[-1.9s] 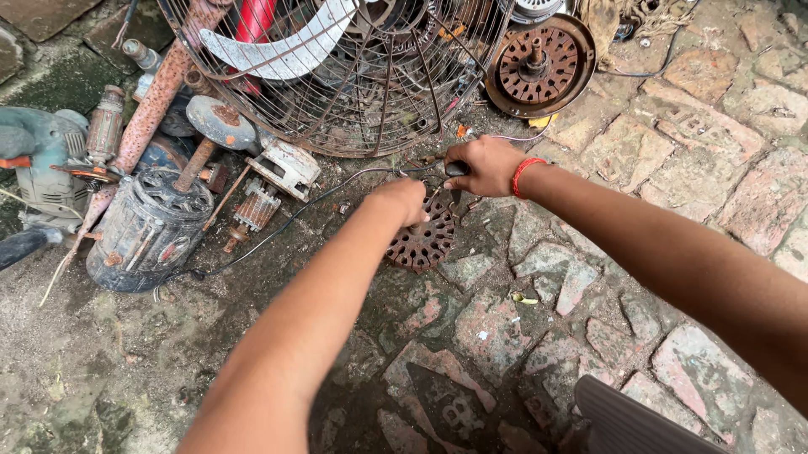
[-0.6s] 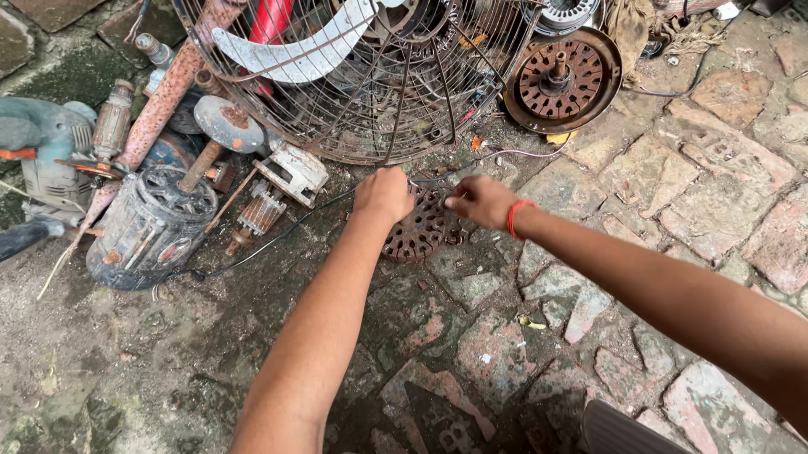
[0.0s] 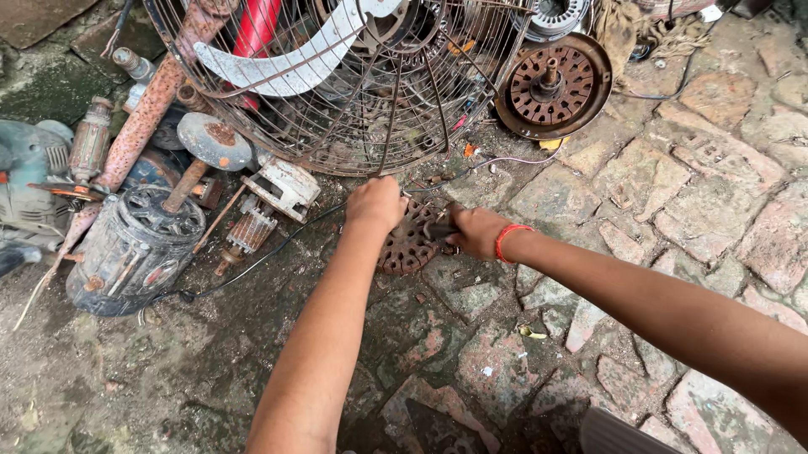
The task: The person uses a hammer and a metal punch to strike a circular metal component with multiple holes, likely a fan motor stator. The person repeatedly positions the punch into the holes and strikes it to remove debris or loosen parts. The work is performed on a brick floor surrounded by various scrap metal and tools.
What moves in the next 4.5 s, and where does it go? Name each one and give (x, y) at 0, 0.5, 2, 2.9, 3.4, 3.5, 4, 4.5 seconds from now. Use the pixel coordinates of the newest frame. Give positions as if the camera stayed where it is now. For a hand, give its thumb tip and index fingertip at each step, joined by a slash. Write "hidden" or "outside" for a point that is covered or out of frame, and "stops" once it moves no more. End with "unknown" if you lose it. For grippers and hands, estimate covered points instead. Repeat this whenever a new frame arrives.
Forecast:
dark metal bar used as a hammer: (443, 230) (444, 238) (466, 188) (471, 163) (465, 168) (447, 236) stops
left hand: (405, 204)/(393, 206) (411, 194)/(401, 207) (410, 189)/(399, 206) (403, 188)/(393, 207) (403, 186)/(391, 210) (405, 198)/(396, 217) (412, 189)/(399, 217) (411, 189)/(399, 215)
right hand: (450, 237)/(458, 223) (451, 238)/(466, 238) (467, 211)/(480, 214) (470, 194)/(469, 197) (463, 200)/(471, 199) (454, 241)/(472, 236) (452, 238)/(470, 239) (457, 250)/(476, 244)

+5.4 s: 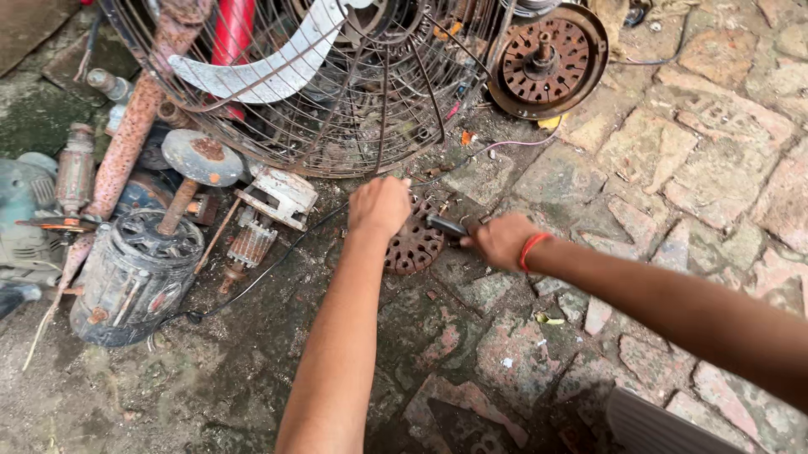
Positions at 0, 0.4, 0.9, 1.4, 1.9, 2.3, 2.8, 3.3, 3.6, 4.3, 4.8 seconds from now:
dark metal bar used as a hammer: (451, 228) (440, 204) (449, 188) (444, 217) (444, 237) (448, 235) (430, 200) (444, 91) (461, 141) (457, 234) (440, 225)
left hand: (397, 195)/(396, 206) (396, 181)/(390, 203) (390, 185)/(387, 207) (392, 178)/(388, 198) (395, 185)/(389, 206) (397, 185)/(391, 205) (388, 213)/(375, 210) (389, 199)/(373, 197) (378, 192)/(370, 199) (386, 195)/(380, 197) (387, 196)/(380, 208)
right hand: (460, 237)/(487, 243) (451, 221)/(469, 216) (457, 211)/(470, 209) (451, 229)/(467, 229) (456, 252)/(477, 250) (464, 249)/(479, 241) (441, 207)/(465, 210) (462, 110)/(473, 139) (469, 171)/(470, 193) (458, 249)/(480, 248) (445, 238)/(465, 238)

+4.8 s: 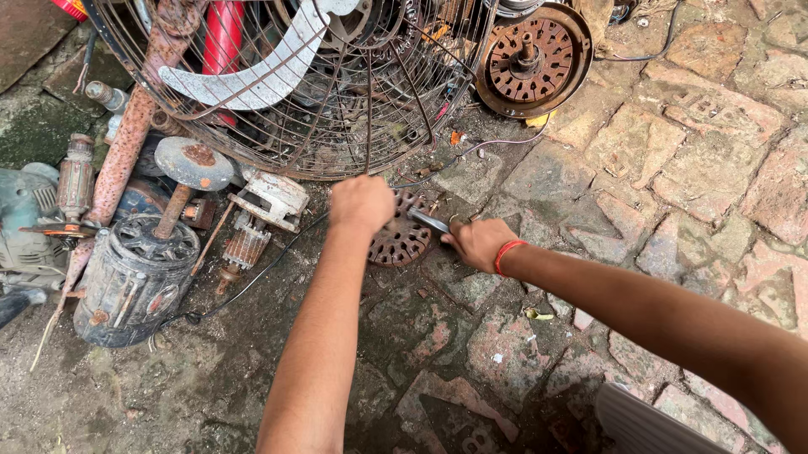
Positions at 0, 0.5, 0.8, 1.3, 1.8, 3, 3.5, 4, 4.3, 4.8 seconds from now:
dark metal bar used as a hammer: (433, 223) (433, 212) (432, 180) (413, 227) (431, 234) (433, 211) (442, 220) (432, 16) (441, 204) (446, 191)
right hand: (438, 236)/(459, 235) (438, 231)/(457, 234) (450, 205)/(460, 211) (438, 237)/(451, 235) (447, 252)/(466, 247) (448, 223)/(459, 222) (451, 235)/(471, 240) (457, 55)/(452, 99) (445, 219)/(451, 213) (446, 216)/(452, 216)

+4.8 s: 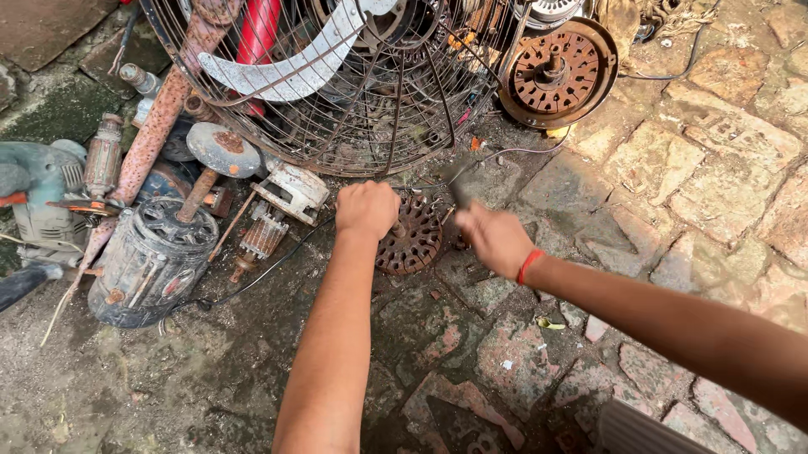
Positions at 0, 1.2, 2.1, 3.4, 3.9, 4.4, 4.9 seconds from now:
dark metal bar used as a hammer: (460, 193) (450, 202) (440, 172) (429, 78) (429, 231) (444, 222) (448, 201)
left hand: (387, 200)/(380, 209) (396, 212)/(380, 208) (387, 204)/(383, 216) (394, 210)/(384, 211) stops
right hand: (459, 217)/(464, 218) (453, 215)/(459, 237) (452, 188)/(469, 194) (447, 97)/(458, 135) (441, 237)/(463, 242) (452, 240)/(478, 245) (457, 197)/(476, 194)

